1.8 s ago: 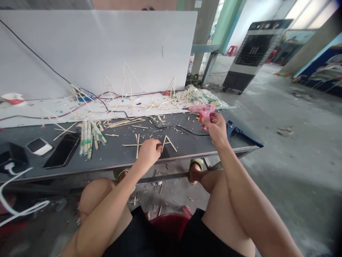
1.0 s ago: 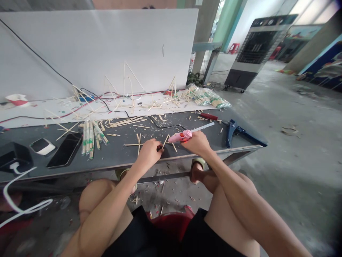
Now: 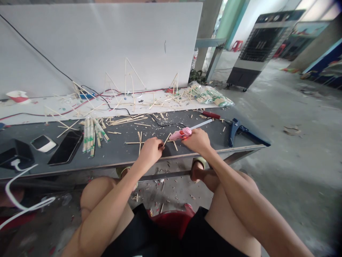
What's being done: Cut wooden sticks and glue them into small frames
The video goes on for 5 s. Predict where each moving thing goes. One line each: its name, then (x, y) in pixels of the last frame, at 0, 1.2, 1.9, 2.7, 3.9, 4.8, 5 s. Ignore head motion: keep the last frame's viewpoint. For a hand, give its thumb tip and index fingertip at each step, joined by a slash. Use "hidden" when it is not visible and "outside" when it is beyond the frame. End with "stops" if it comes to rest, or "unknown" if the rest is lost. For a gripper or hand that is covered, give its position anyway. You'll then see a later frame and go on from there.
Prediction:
pink hot glue gun: (182, 133) (192, 125) (200, 125) stops
right hand: (185, 139)/(186, 140) (188, 134)/(194, 134) (170, 141)/(169, 142) stops

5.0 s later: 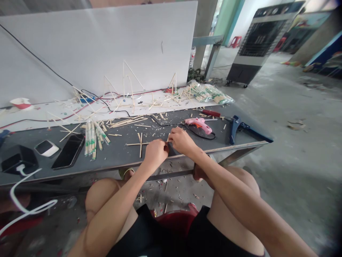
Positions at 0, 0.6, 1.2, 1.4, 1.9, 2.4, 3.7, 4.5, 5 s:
right hand: (172, 140)/(170, 142) (173, 141)/(170, 141) (172, 139)/(170, 141) (172, 140)/(170, 141) (172, 140)/(170, 141) (180, 135)/(179, 136) (174, 140)/(171, 141) (194, 122)/(191, 125) (181, 131)/(177, 132)

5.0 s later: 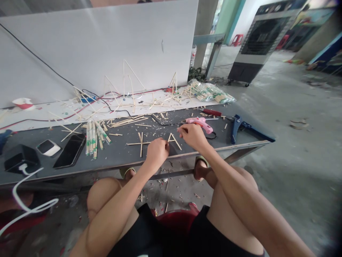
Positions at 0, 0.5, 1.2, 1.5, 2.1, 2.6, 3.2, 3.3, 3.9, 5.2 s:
A-shaped wooden stick frame: (173, 139) (173, 139) (170, 138) (173, 139) (172, 139) (172, 140) (175, 135) (176, 134) (176, 139) (169, 122)
left hand: (167, 145)/(167, 149) (167, 145)/(168, 147) (167, 145)/(169, 146) (168, 144)/(168, 148) (168, 143)/(170, 145) (165, 136)/(168, 134) (170, 129)/(171, 128) (171, 128)/(171, 128) (169, 131)/(170, 132) (161, 123)/(158, 123)
right hand: (182, 130)/(178, 131) (177, 136)/(174, 137) (173, 139)/(171, 141) (178, 135)/(176, 136) (180, 144)/(179, 144) (182, 143)/(180, 142) (188, 135)/(184, 135) (187, 134)/(183, 134) (177, 136)/(172, 136) (168, 129)/(165, 130)

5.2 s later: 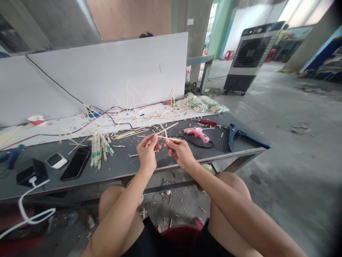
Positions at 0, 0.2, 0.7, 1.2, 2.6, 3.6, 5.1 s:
A-shaped wooden stick frame: (166, 133) (162, 132) (150, 136) (162, 147) (165, 149) (163, 149) (155, 138)
left hand: (159, 135)/(157, 135) (154, 133)/(153, 132) (142, 132)/(141, 130) (159, 139)/(160, 138) (162, 141)/(163, 141) (161, 141)/(160, 142) (147, 134)/(147, 132)
right hand: (166, 140)/(163, 141) (169, 140)/(168, 142) (205, 133)/(203, 131) (171, 144)/(166, 142) (177, 144)/(172, 144) (184, 131)/(184, 140) (189, 135)/(190, 142)

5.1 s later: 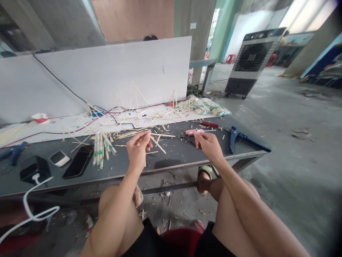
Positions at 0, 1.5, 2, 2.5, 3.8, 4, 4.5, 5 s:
A-shaped wooden stick frame: (159, 138) (164, 145) (167, 140) (166, 142) (170, 144) (172, 139) (169, 136) (166, 142)
left hand: (151, 134)/(151, 132) (159, 138)/(160, 134) (158, 137)/(159, 144) (160, 138)/(159, 140) (155, 136)/(155, 138) (149, 134)/(150, 138) (167, 142)/(165, 136) (163, 138)/(161, 136)
right hand: (192, 136)/(193, 143) (172, 144)/(171, 145) (175, 142)/(175, 143) (174, 143)/(174, 145) (178, 143)/(178, 145) (180, 141)/(180, 143) (176, 141)/(176, 142) (175, 143)/(175, 146)

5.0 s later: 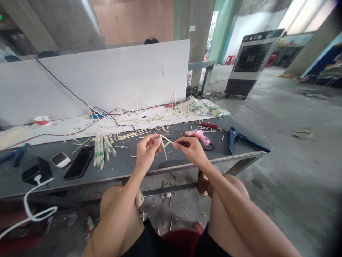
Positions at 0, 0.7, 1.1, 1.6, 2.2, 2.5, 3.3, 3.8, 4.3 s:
A-shaped wooden stick frame: (165, 143) (181, 145) (183, 146) (185, 142) (181, 142) (182, 141) (174, 148) (172, 153) (172, 153)
star-shaped crossed stick frame: (134, 157) (134, 157) (134, 157) (134, 157) (149, 155) stops
left hand: (161, 139)/(160, 137) (167, 148)/(172, 146) (169, 150)/(172, 151) (189, 196)/(181, 202) (172, 151)/(173, 153) (172, 158)/(171, 161) (166, 145)/(169, 144) (170, 149)/(175, 150) (169, 149)/(173, 152)
right hand: (174, 144)/(174, 146) (188, 147)/(187, 150) (190, 147)/(189, 150) (192, 143)/(191, 147) (188, 143)/(188, 147) (190, 141)/(189, 145) (181, 148)/(181, 152) (177, 151)/(174, 152) (178, 152)/(176, 154)

